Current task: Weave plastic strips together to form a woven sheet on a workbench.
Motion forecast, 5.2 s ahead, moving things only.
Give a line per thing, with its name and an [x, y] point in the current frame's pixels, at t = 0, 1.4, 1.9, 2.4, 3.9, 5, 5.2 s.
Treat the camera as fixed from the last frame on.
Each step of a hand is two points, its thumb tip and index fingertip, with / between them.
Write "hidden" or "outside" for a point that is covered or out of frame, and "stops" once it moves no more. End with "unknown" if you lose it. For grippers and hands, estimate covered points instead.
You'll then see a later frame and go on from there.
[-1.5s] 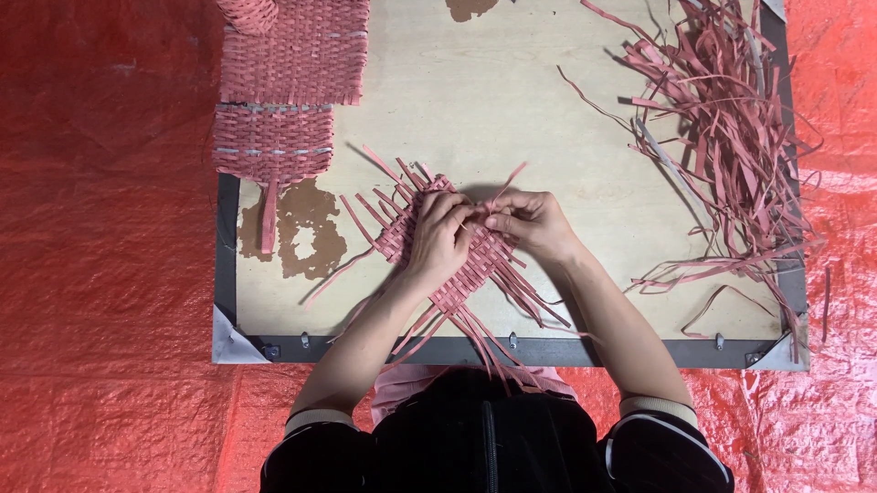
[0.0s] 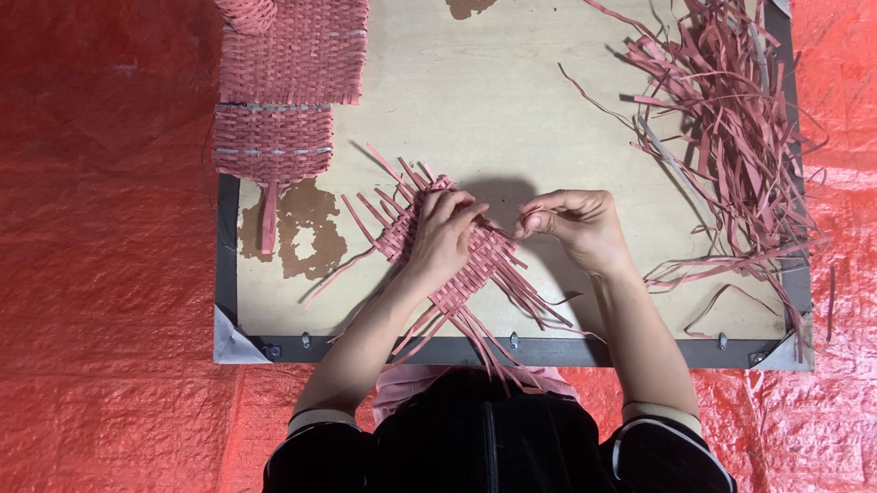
left hand: [469, 224]/[483, 212] [492, 220]/[487, 213] [486, 215]/[483, 219] [475, 216]/[483, 214] [479, 267]/[513, 248] [482, 276]/[509, 259] [483, 275]/[507, 262]
right hand: [521, 221]/[520, 210] [500, 226]/[496, 213] [500, 227]/[497, 223] [512, 229]/[510, 227] [507, 229]/[507, 227] [517, 238]/[511, 231] [517, 243]/[520, 236]

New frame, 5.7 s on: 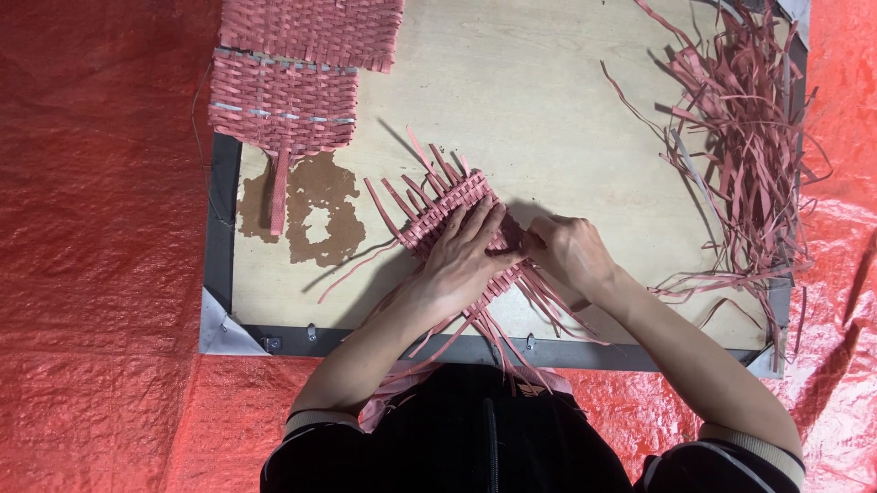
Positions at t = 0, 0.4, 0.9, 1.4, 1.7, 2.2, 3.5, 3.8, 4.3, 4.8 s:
left hand: [493, 273]/[512, 264] [492, 272]/[511, 264] [495, 275]/[519, 261] [496, 274]/[519, 259] [496, 276]/[520, 259] [494, 276]/[520, 260] [499, 279]/[506, 235] [501, 279]/[506, 235] [495, 283]/[506, 230] [498, 283]/[500, 238]
right hand: [534, 243]/[541, 242] [514, 241]/[523, 235] [528, 237]/[526, 234] [525, 246]/[522, 240] [530, 240]/[525, 233] [522, 239]/[517, 235] [520, 240]/[518, 236] [528, 249]/[519, 241] [531, 258]/[521, 249] [520, 252]/[518, 243]

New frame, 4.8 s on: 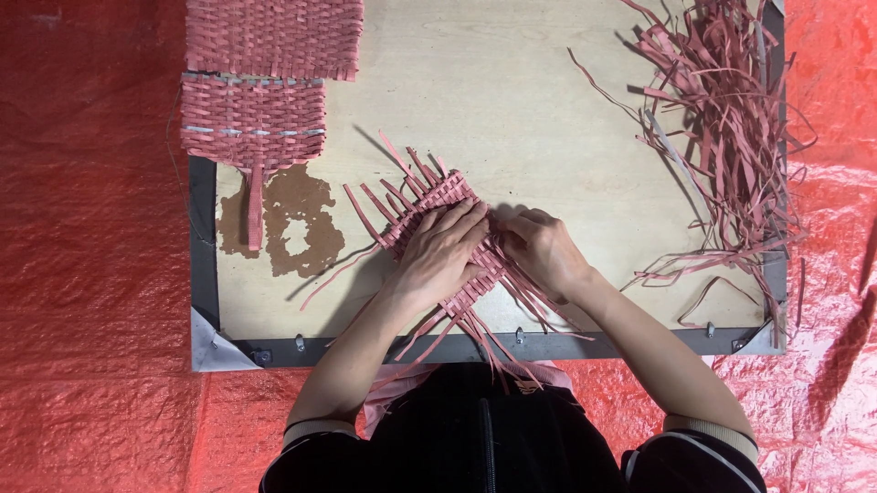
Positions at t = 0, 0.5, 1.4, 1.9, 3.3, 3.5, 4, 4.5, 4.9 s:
small pink woven sheet with loose strip ends: [448, 242] [447, 243] [445, 244] [442, 244] [486, 300] [489, 292] [478, 254] stops
left hand: [484, 273]/[483, 228] [478, 277]/[485, 216] [481, 279]/[484, 206] [484, 280]/[475, 201] [422, 274]/[410, 219] [430, 268]/[431, 227] [454, 216]/[460, 204] [451, 214]/[457, 205] [461, 213]/[459, 210]
right hand: [505, 241]/[502, 232] [508, 244]/[504, 235] [506, 249]/[491, 222] [502, 242]/[489, 220] [556, 269]/[541, 247] [544, 264]/[538, 251] [509, 209]/[508, 207] [493, 207]/[490, 206] [476, 212]/[469, 210]

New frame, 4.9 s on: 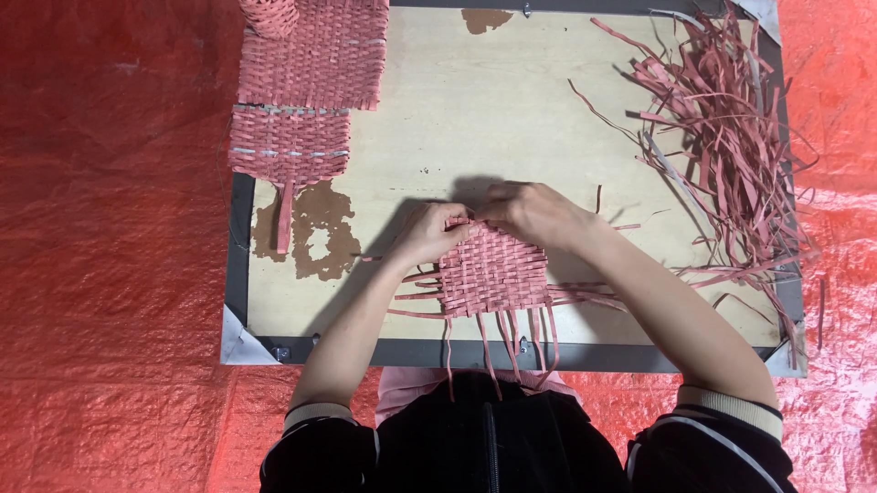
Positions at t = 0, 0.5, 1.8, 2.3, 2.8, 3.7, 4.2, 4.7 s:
left hand: [478, 228]/[476, 227] [483, 234]/[466, 234] [471, 228]/[469, 234] [465, 230]/[472, 232] [454, 241]/[456, 238] [449, 250]/[464, 240] [458, 243]/[466, 241] [472, 240]/[471, 235]
right hand: [491, 226]/[484, 224] [452, 225]/[455, 223] [498, 245]/[505, 209] [511, 223]/[506, 221] [513, 226]/[508, 220] [504, 222]/[508, 223] [500, 229]/[496, 219] [509, 234]/[509, 220]

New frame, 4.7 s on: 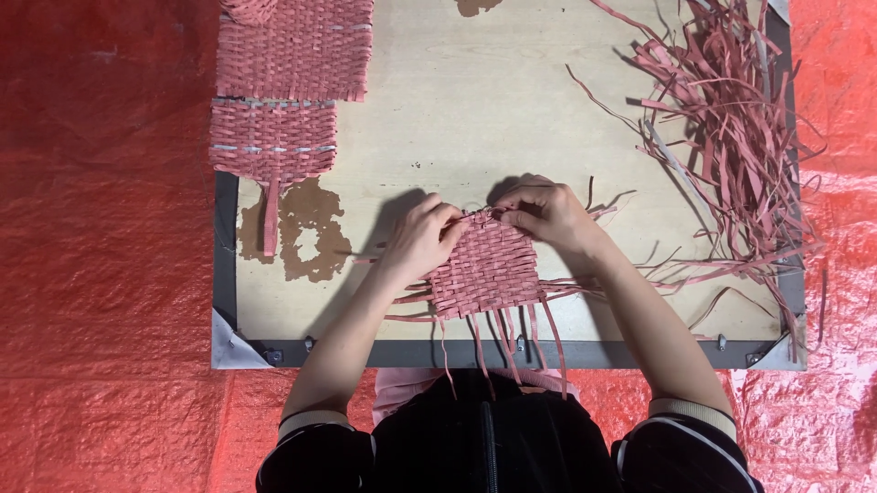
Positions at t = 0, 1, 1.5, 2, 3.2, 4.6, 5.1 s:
left hand: [459, 228]/[458, 222] [457, 226]/[452, 227] [458, 225]/[454, 226] [459, 223]/[455, 225] [464, 223]/[457, 225] [421, 203]/[412, 209] [479, 227]/[476, 207]
right hand: [496, 221]/[496, 207] [491, 219]/[496, 213] [499, 221]/[498, 212] [493, 225]/[492, 217] [502, 209]/[502, 199] [506, 240]/[491, 207] [502, 244]/[504, 192]

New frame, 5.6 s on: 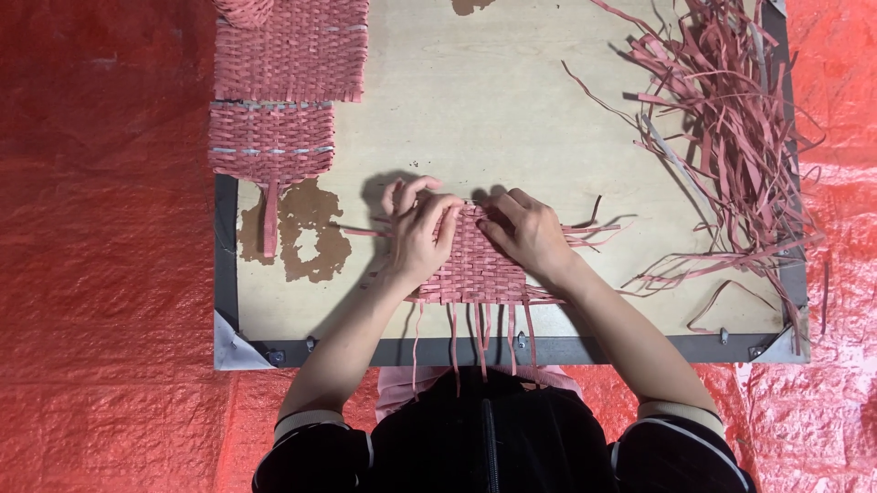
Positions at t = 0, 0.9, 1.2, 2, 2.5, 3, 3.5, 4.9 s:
small pink woven sheet with loose strip ends: [471, 253] [472, 256] [468, 262] [471, 245] [479, 225] [470, 241] stops
left hand: [454, 206]/[459, 207] [466, 222]/[459, 227] [471, 227]/[472, 228] [492, 244]/[488, 243] [433, 192]/[425, 166] [440, 192]/[440, 187] [441, 190]/[442, 189] [468, 209]/[480, 197]
right hand: [482, 229]/[485, 209] [506, 218]/[500, 204] [492, 238]/[495, 207] [506, 225]/[513, 210] [510, 211]/[520, 180] [491, 211]/[498, 197] [488, 208]/[493, 199] [508, 196]/[501, 192]

